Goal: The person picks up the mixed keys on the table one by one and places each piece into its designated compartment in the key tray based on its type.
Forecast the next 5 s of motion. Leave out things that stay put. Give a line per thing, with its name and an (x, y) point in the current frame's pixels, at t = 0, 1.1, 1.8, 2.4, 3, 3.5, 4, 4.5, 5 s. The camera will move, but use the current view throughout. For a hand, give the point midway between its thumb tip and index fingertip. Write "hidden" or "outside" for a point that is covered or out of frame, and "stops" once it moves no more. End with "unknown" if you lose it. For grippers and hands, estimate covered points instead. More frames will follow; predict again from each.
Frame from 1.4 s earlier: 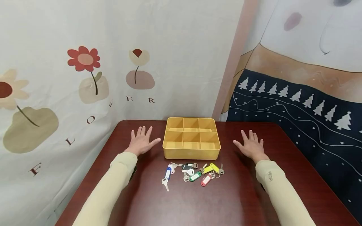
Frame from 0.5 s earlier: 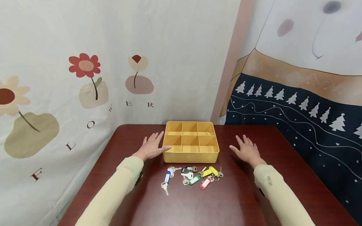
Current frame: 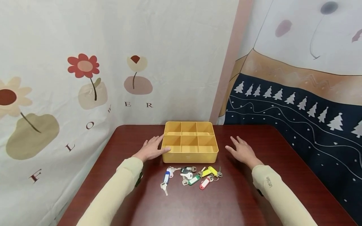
key with yellow tag: (214, 171) (214, 171) (214, 171) (214, 171) (216, 169) (222, 160) (225, 150) (226, 140) (221, 131)
right hand: (225, 142) (218, 155) (215, 170) (212, 175) (214, 172) (219, 157) (222, 145) (224, 135) (220, 125)

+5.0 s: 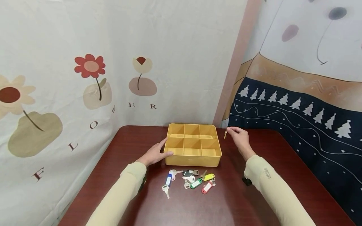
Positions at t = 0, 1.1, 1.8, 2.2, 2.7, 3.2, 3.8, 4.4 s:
key with yellow tag: (225, 134) (213, 127) hidden hidden hidden hidden hidden hidden
right hand: (224, 129) (209, 122) (206, 122) (210, 123) (217, 125) (223, 127) (226, 133) (228, 142)

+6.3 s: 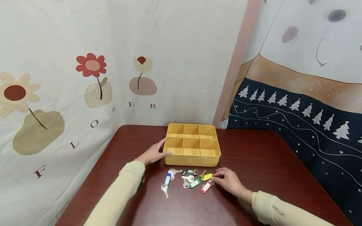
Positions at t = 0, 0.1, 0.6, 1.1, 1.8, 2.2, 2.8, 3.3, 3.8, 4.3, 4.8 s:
key with red tag: (207, 186) (207, 186) (212, 182) (218, 178) (219, 164) (217, 153) (216, 143) (213, 145) (212, 153) stops
right hand: (207, 179) (206, 180) (211, 176) (214, 168) (215, 157) (215, 145) (212, 136) (210, 136) (210, 137) (210, 139) (210, 143)

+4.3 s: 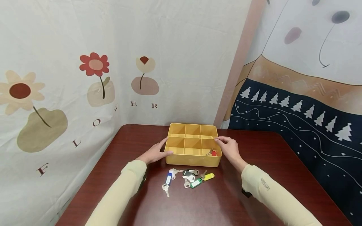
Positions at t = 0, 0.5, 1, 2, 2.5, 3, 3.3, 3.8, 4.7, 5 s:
key with yellow tag: (208, 176) (208, 176) (208, 176) (208, 176) (209, 177) (208, 177) (208, 178) (208, 176) (209, 172) (209, 161)
right hand: (211, 139) (211, 143) (211, 151) (205, 171) (198, 179) (197, 180) (197, 181) (200, 179) (205, 166) (205, 155)

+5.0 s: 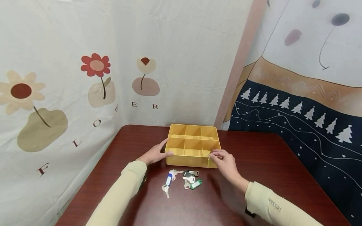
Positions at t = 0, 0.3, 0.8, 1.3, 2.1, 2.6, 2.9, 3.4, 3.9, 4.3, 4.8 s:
key with yellow tag: (209, 162) (211, 150) (215, 136) (214, 130) hidden hidden hidden hidden hidden hidden hidden
left hand: (165, 145) (165, 146) (165, 145) (165, 146) (165, 146) (165, 146) (165, 146) (164, 144) (154, 143) (153, 148) (153, 158)
right hand: (205, 156) (208, 144) (212, 131) (211, 125) (210, 125) (211, 131) (209, 135) (207, 143) (206, 146) stops

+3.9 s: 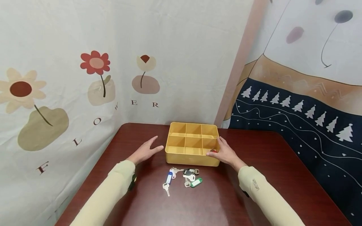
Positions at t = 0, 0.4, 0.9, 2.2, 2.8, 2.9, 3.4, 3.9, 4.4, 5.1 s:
key with blue tag: (169, 180) (169, 180) (169, 180) (169, 180) (169, 178) (169, 178) (170, 174) (169, 164) (172, 149) (175, 131)
left hand: (155, 141) (153, 147) (154, 157) (163, 184) (163, 184) (163, 183) (164, 171) (163, 158) (166, 144) (169, 125)

